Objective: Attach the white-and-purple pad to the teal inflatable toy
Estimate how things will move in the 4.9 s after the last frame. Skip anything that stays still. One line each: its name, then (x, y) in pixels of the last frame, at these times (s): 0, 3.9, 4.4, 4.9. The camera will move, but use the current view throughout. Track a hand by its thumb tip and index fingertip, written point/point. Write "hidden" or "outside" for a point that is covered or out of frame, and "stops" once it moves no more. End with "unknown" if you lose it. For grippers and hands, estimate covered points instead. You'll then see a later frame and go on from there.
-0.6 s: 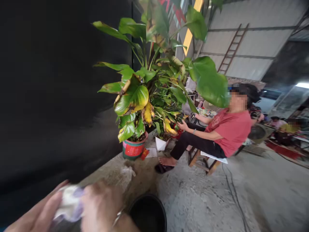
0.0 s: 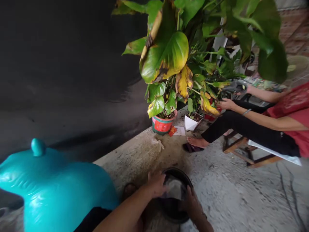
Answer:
white-and-purple striped cloth pad: (175, 189) (182, 193) (180, 195) (181, 189)
left hand: (169, 188)/(167, 178) (187, 191)/(183, 191) (189, 208)/(182, 202) (188, 196)/(184, 196)
right hand: (188, 197)/(187, 187) (182, 178)/(181, 172) (176, 178)/(177, 180) (183, 171)/(180, 173)

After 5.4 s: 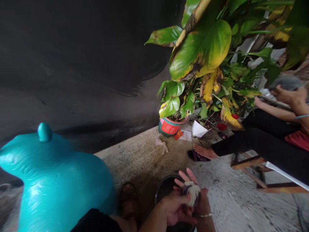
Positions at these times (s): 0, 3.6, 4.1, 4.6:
white-and-purple striped cloth pad: (191, 194) outside (59, 230) (58, 229)
left hand: (193, 197)/(195, 197) outside/(30, 231) outside outside
right hand: (204, 187)/(188, 171) (66, 205)/(83, 194) (86, 203)/(90, 200) (85, 203)/(84, 205)

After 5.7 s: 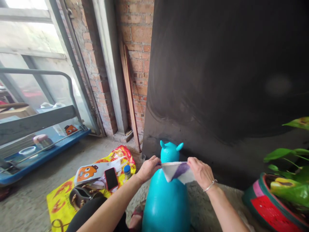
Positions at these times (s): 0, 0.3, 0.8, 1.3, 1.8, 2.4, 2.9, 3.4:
white-and-purple striped cloth pad: (176, 171) (170, 183) (169, 192) (168, 198) (168, 201) (168, 193) (167, 187) (168, 196)
left hand: (160, 167)/(161, 166) (156, 193)/(159, 192) (152, 205)/(155, 204) (153, 215)/(156, 217) (149, 219)/(152, 218) (164, 195)/(159, 184) (164, 187)/(160, 177) (163, 205)/(160, 192)
right hand: (188, 164)/(190, 166) (189, 196)/(187, 197) (185, 211)/(184, 217) (184, 220)/(181, 228) (186, 223)/(182, 228) (171, 194)/(174, 184) (171, 186)/(174, 178) unknown

